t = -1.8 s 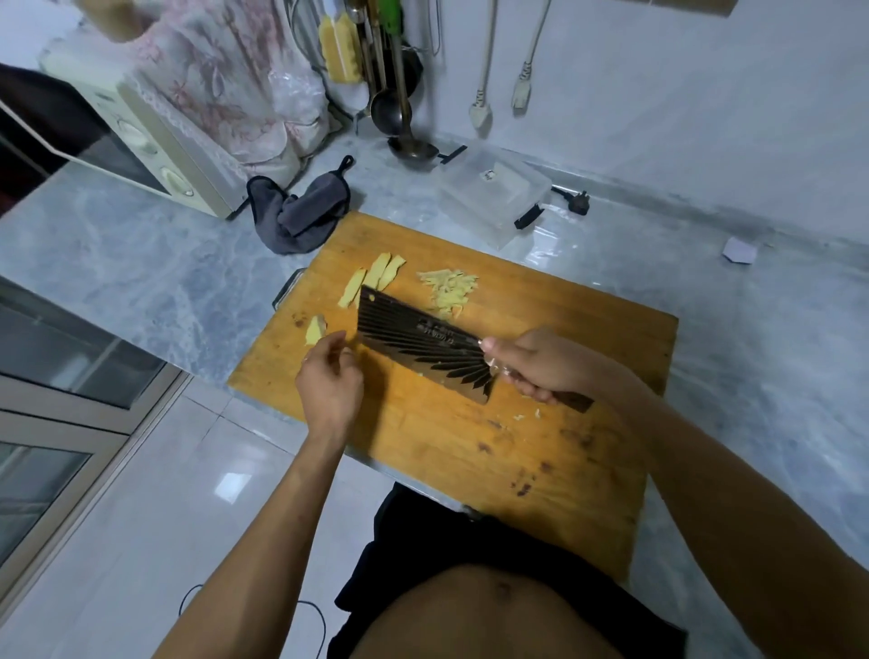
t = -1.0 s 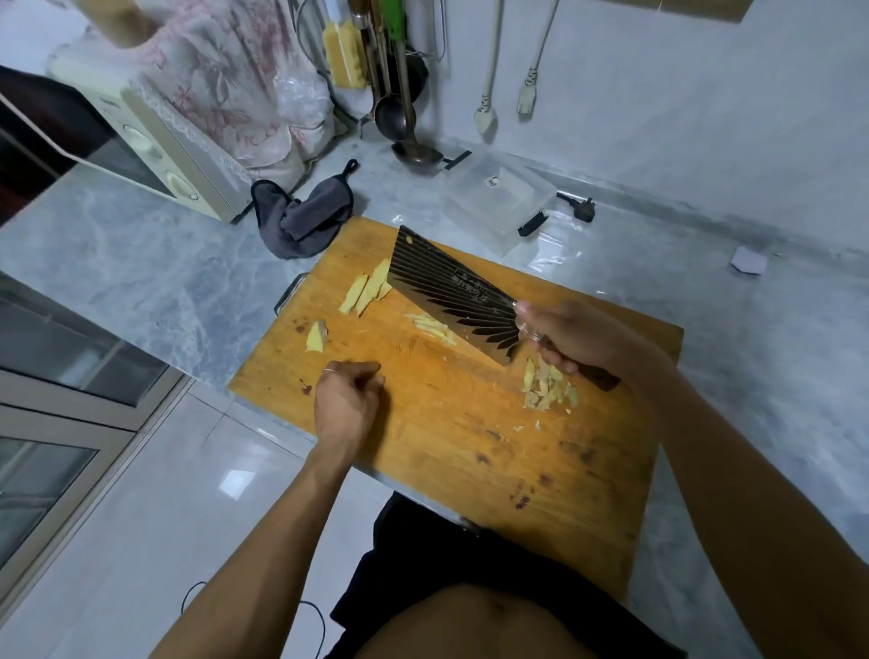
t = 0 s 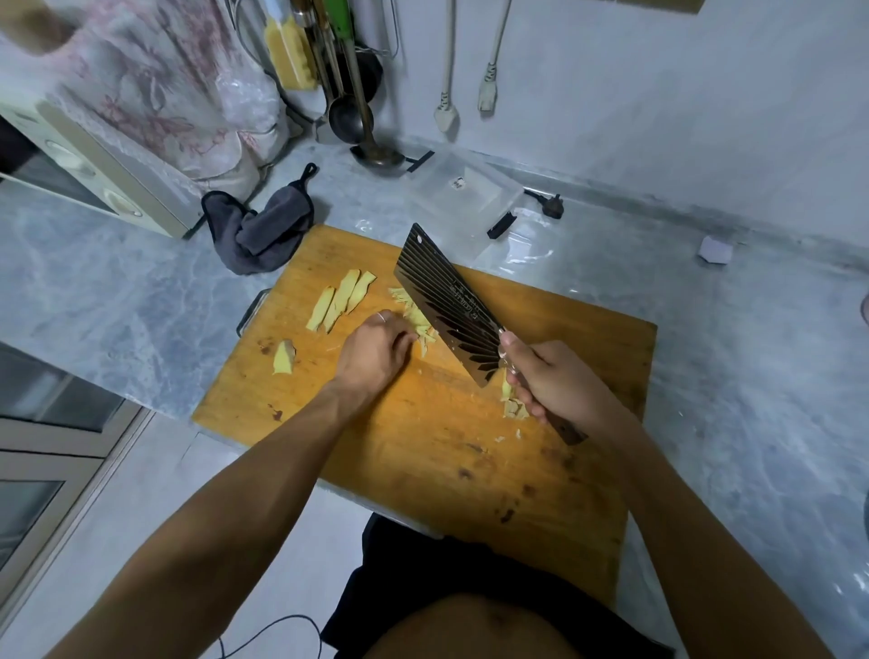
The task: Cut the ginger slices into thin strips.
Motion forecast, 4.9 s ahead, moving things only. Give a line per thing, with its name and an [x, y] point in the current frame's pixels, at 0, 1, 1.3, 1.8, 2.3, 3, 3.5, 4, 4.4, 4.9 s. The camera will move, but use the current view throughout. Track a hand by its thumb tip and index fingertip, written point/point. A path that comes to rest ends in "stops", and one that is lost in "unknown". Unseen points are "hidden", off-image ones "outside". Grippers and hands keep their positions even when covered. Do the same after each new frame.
black patterned cleaver: [456, 310] [443, 300] [448, 302] [395, 302] [389, 297] [357, 321] [386, 318] [393, 317] stops
short wedge-shaped ginger slice: [282, 359] [282, 359] [282, 359] [282, 359] [285, 356] [289, 353] [318, 388] [325, 393] stops
left hand: [410, 331]/[414, 329] [405, 334]/[415, 299] [396, 342]/[411, 311] [325, 351]/[338, 335] [335, 313]/[328, 296] [288, 365]/[283, 341] [319, 377]/[318, 377] [325, 324]/[332, 305] [310, 321]/[312, 326] [293, 322]/[296, 318]
right hand: [502, 332]/[510, 387] [483, 321]/[482, 380] [484, 318]/[478, 376] [431, 329]/[434, 391] [422, 329]/[428, 387] [391, 347]/[402, 405] [422, 351]/[426, 409] [427, 353]/[431, 410] [432, 353]/[435, 412] [428, 349]/[427, 406]

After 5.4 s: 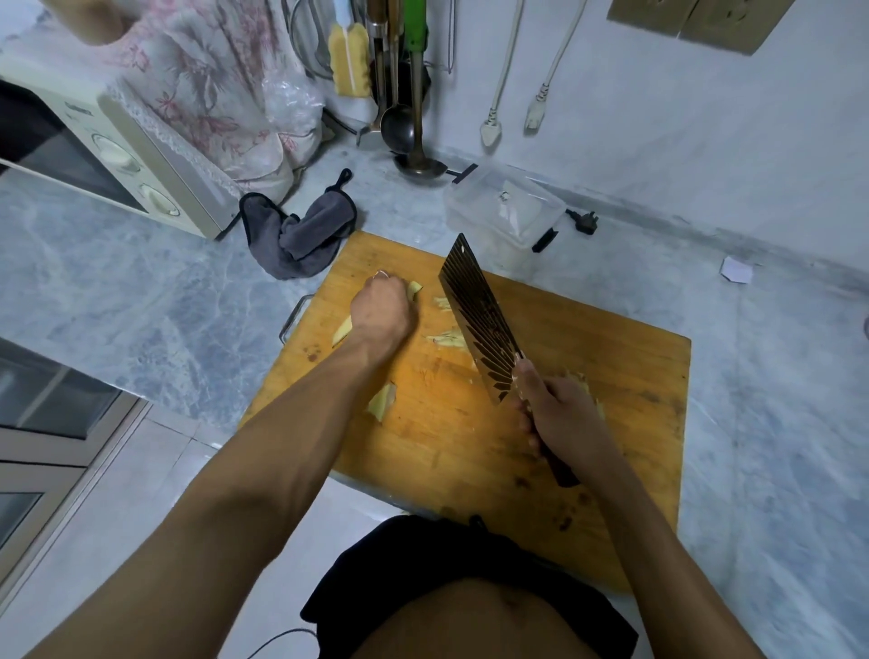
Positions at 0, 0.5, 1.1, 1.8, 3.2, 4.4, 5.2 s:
black patterned cleaver: [483, 323] [485, 333] [453, 384] [444, 408] [451, 414] [472, 405] [458, 379]
short wedge-shaped ginger slice: [382, 402] [382, 402] [382, 402] [411, 405] [413, 409] [409, 413] hidden
rectangular ginger slice: [411, 289] [389, 297] stops
long irregular ginger slice: [405, 311] [401, 327] [382, 388] [420, 414] [423, 414] [430, 421] [377, 372]
left hand: [405, 294]/[397, 291] [388, 330]/[396, 326] [369, 404]/[370, 396] [412, 417]/[413, 425] [411, 416]/[405, 402] [409, 426]/[408, 403] [370, 375]/[358, 361]
right hand: [523, 358]/[517, 416] [522, 367]/[517, 423] [492, 413]/[498, 469] [486, 434]/[504, 483] [499, 440]/[531, 476] [517, 426]/[530, 472] [503, 404]/[511, 448]

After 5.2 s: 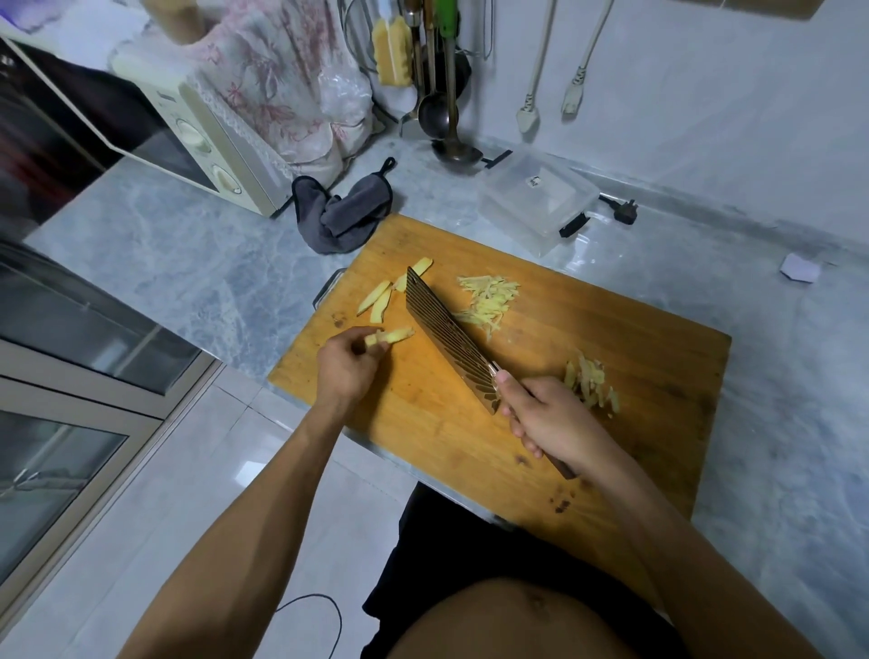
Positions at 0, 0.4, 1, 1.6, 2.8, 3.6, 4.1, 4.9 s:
black patterned cleaver: [456, 342] [456, 335] [454, 333] [477, 325] [483, 338] [477, 335] [472, 354] [460, 374]
short wedge-shaped ginger slice: hidden hidden [396, 381] [392, 383] [392, 383] [392, 382] [391, 381] [434, 404]
long tapered ginger slice: [373, 296] [373, 296] [373, 296] [382, 289] [384, 291] [442, 406] [435, 402] [440, 408]
long irregular ginger slice: [388, 336] [365, 344] [389, 328] stops
left hand: [383, 339]/[375, 327] [364, 363]/[344, 356] [387, 368]/[391, 362] [374, 313]/[371, 302] [373, 315]/[373, 311] [426, 395]/[429, 392] [387, 385]/[382, 371] [429, 421]/[416, 405]
right hand: [497, 370]/[504, 416] [494, 362]/[502, 409] [491, 360]/[498, 407] [515, 360]/[519, 407] [520, 373]/[525, 422] [513, 372]/[519, 419] [510, 390]/[519, 437] [505, 403]/[528, 448]

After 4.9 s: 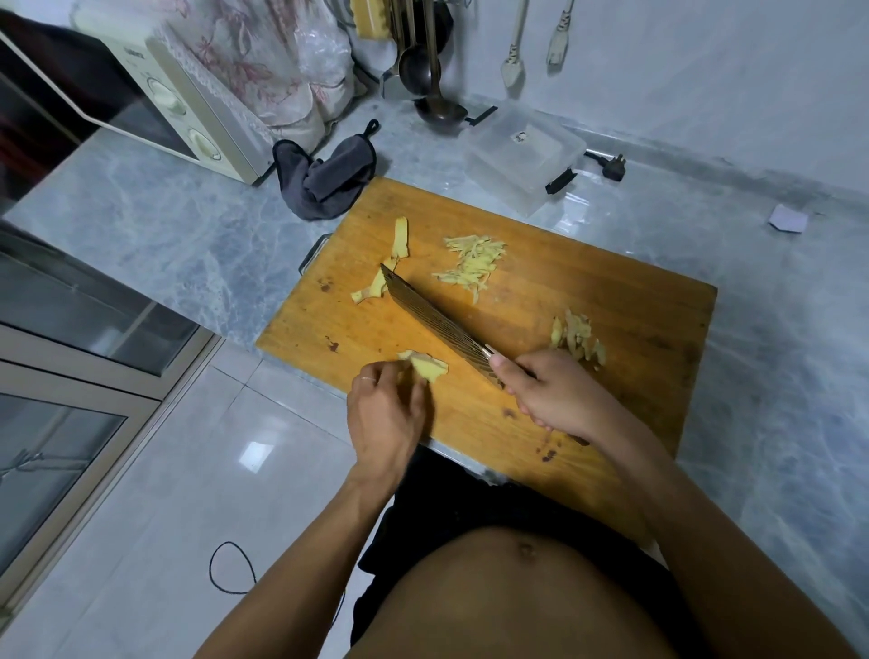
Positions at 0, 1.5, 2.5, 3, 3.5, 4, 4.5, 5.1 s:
black patterned cleaver: [445, 327] [405, 346] [404, 349] [401, 346] stops
long tapered ginger slice: [429, 368] hidden hidden [419, 343] stops
left hand: [417, 379]/[404, 364] [418, 372]/[430, 358] [420, 375]/[425, 379] [418, 381]/[429, 369] [415, 378]/[428, 372] [416, 380]/[420, 389] [415, 387]/[426, 372] [417, 384]/[423, 381]
right hand: [490, 354]/[514, 399] [456, 375]/[499, 418] [447, 381]/[470, 401] [449, 377]/[479, 412] [449, 380]/[477, 411] [443, 382]/[465, 404] [444, 379]/[479, 417] [442, 380]/[462, 404]

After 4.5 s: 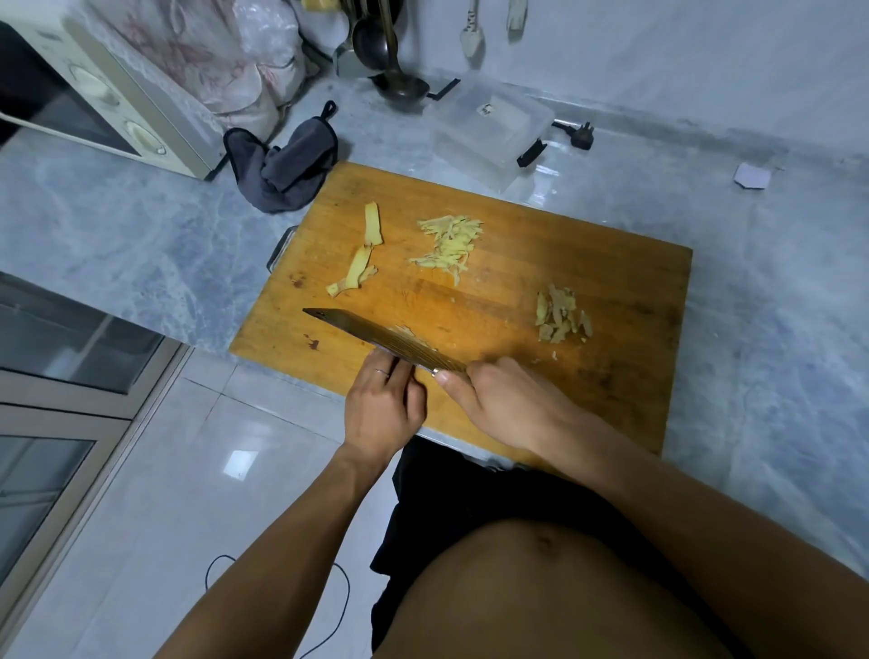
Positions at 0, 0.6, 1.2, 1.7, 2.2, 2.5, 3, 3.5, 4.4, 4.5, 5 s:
left hand: [405, 378]/[414, 361] [406, 374]/[412, 371] [406, 375]/[413, 364] [407, 375]/[413, 365] [405, 375]/[411, 367] [406, 375]/[412, 372] [406, 376]/[407, 373] [404, 377]/[406, 373] [406, 372]/[413, 368] [404, 373]/[410, 370] [404, 372]/[405, 376]
right hand: [436, 366]/[474, 401] [434, 368]/[455, 390] [426, 361]/[456, 393] [426, 365]/[464, 398] [420, 363]/[452, 393] [423, 368]/[465, 402] [422, 369]/[456, 391] stops

